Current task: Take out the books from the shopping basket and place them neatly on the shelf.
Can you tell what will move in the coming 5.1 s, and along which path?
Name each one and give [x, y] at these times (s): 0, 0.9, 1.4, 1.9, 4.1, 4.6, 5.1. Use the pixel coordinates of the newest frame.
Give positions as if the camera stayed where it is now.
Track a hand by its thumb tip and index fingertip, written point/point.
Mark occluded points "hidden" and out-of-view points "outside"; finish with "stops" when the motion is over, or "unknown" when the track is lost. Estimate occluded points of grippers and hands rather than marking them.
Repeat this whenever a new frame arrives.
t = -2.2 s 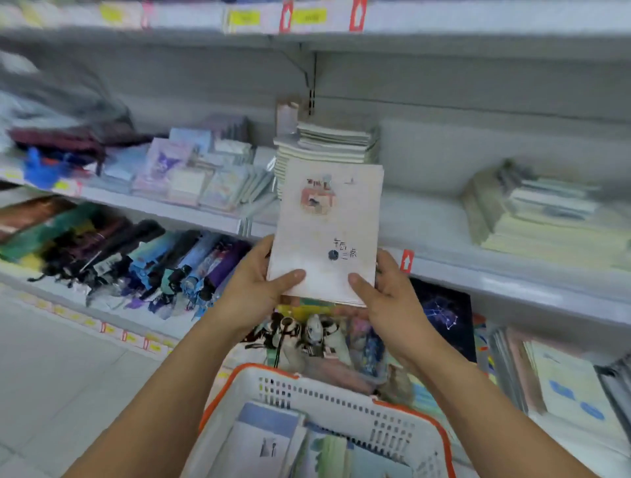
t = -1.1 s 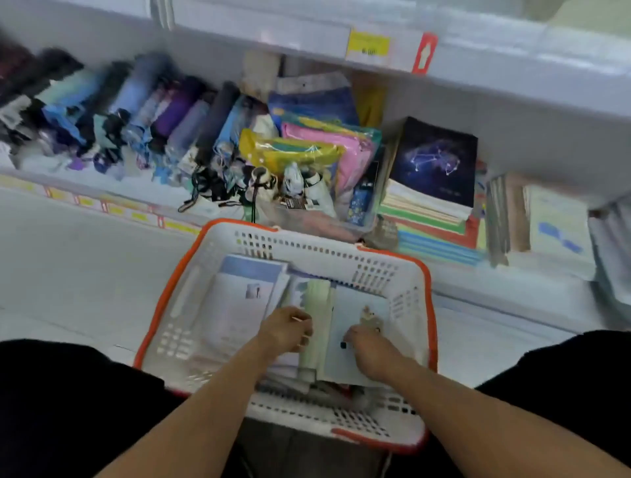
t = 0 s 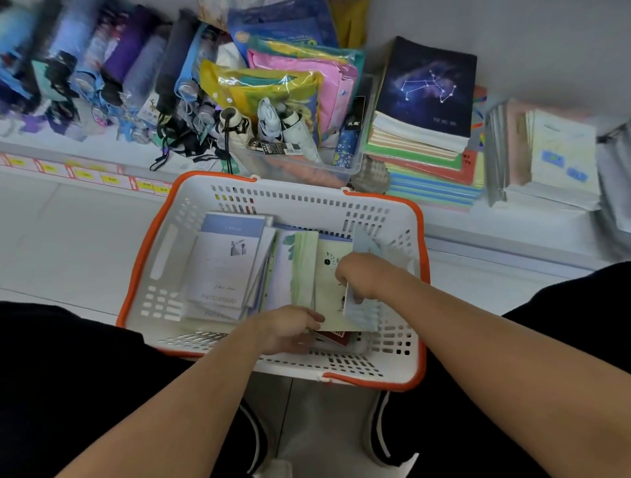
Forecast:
light blue illustrated notebook: [364, 278] [279, 258] [274, 264] [263, 275] hidden hidden hidden
cream notebook with black dot illustration: [331, 286] [331, 286] [349, 277] [373, 291] hidden hidden hidden
left hand: [319, 327]/[325, 324] [255, 261]/[263, 260] [254, 273]/[261, 264] [262, 282]/[270, 269] [240, 225]/[235, 222] unknown
right hand: [361, 299]/[353, 286] [298, 320]/[339, 272] [313, 307]/[353, 271] [342, 263]/[341, 270] [269, 184]/[258, 186] [249, 283]/[256, 290] [247, 262]/[255, 268]

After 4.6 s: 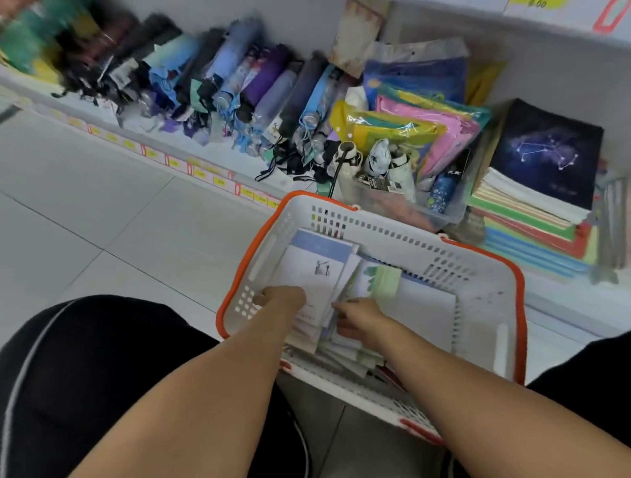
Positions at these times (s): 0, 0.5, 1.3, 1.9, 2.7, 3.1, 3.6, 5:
white notebook with blue top band: [319, 277] [314, 276] [352, 278] [270, 240] [278, 252] [288, 265] outside hidden
white notebook with lilac lettering: hidden hidden [305, 262] [312, 279] [331, 282] [352, 278] [410, 109] outside
right hand: [331, 305]/[335, 313] [332, 284]/[338, 291] [366, 287]/[362, 281] [336, 268]/[338, 270] [355, 286]/[358, 295] [369, 275]/[365, 268] [432, 106]/[460, 60] outside

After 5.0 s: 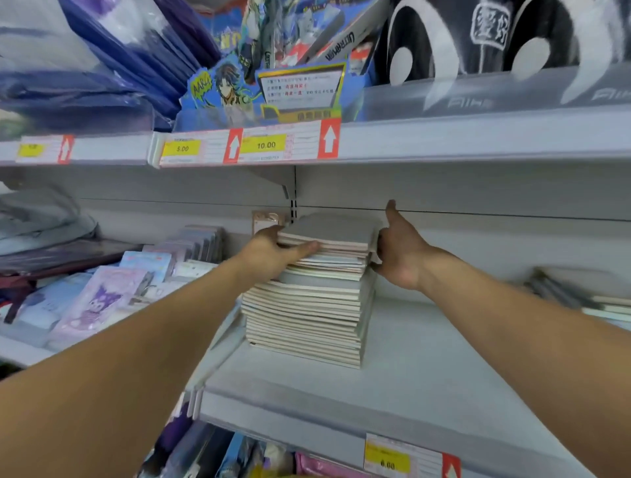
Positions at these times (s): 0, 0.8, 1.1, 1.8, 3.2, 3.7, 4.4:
white notebook with purple framed picture: outside outside outside outside outside outside [297, 387]
left hand: [314, 247]/[301, 238] outside outside outside outside outside [254, 353]/[257, 354]
right hand: [391, 197]/[356, 236] outside outside outside outside outside [338, 401]/[330, 347]

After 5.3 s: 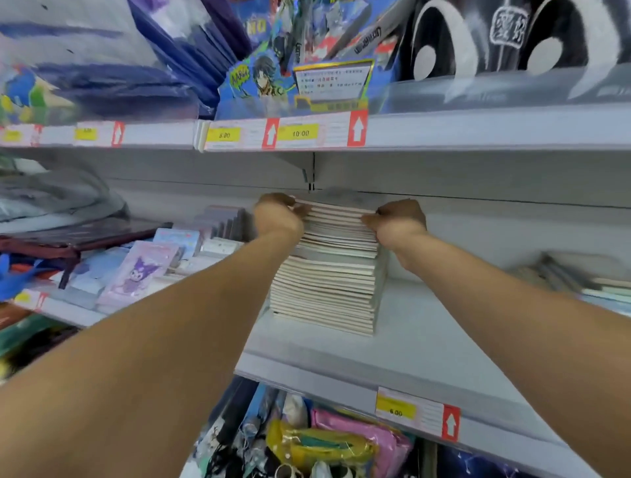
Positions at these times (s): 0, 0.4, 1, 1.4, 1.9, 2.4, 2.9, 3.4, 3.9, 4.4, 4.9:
purple notebook: outside outside outside outside outside outside outside [297, 437] hidden hidden hidden
cream notebook with faint drawing: outside outside outside outside outside outside outside outside [340, 187] [338, 195] hidden
left hand: [283, 204]/[294, 204] outside outside outside outside outside outside [213, 387]/[193, 346] [318, 227]/[306, 203] [303, 202]/[299, 187] [285, 365]/[286, 351]
right hand: [362, 218]/[372, 223] outside outside outside outside outside outside [303, 382]/[304, 356] [368, 220]/[359, 207] [356, 201]/[383, 218] [336, 409]/[337, 394]

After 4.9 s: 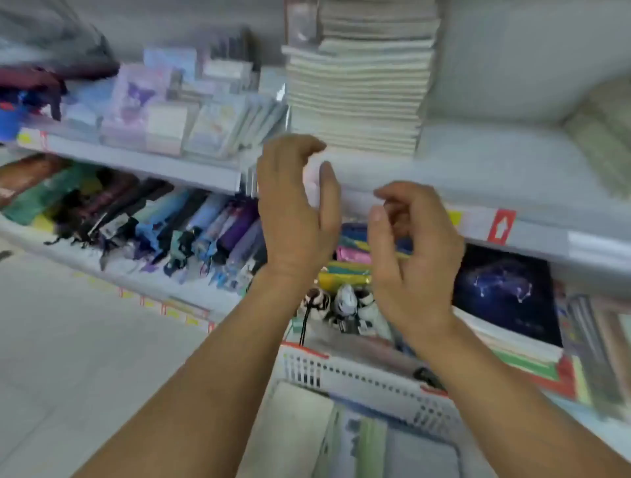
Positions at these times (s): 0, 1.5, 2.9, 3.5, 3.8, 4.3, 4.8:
second cream notebook with faint drawing: [289, 432] [355, 116] hidden hidden hidden hidden hidden
white and lilac notebook with green edge: hidden hidden [287, 464] [285, 460] [300, 424] [259, 399] [307, 374]
large notebook with seaside landscape cover: [419, 455] [419, 455] [419, 455] outside outside [401, 463] outside
left hand: [317, 164]/[318, 148] [319, 134]/[325, 116] outside outside outside/[272, 420] [266, 461]/[266, 435] outside/[276, 407]
right hand: [379, 202]/[379, 189] [413, 141]/[398, 132] [378, 476]/[409, 465] outside outside/[404, 442] [404, 458]/[405, 444] outside/[394, 432]

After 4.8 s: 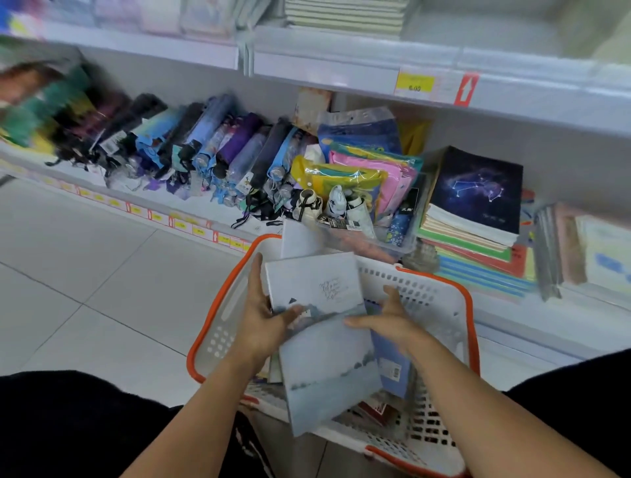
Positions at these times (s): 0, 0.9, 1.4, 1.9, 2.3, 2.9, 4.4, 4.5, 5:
white and lilac notebook with green edge: [301, 240] [328, 288] hidden hidden hidden hidden hidden hidden hidden
large notebook with seaside landscape cover: [323, 340] [329, 307] [436, 25] outside outside outside hidden hidden hidden
white and green DREAM notebook: [317, 340] [317, 340] [317, 340] hidden hidden hidden [316, 341] [314, 337] [289, 336]
blue spiral notebook: [390, 357] [390, 357] [390, 357] [390, 357] [390, 357] [390, 357] [390, 357] [390, 357] [359, 309]
left hand: [304, 308]/[276, 257] [316, 316]/[306, 293] [371, 81]/[361, 50] [489, 16]/[470, 4] [449, 35]/[426, 32] [441, 43]/[423, 27] [315, 353]/[313, 351] [304, 353]/[301, 340] [267, 349]/[248, 321]
right hand: [337, 321]/[372, 294] [343, 319]/[352, 299] [477, 60]/[486, 43] outside [537, 39]/[563, 14] [547, 52]/[566, 43] [358, 382]/[355, 376] [371, 370]/[381, 372] [390, 321]/[393, 321]

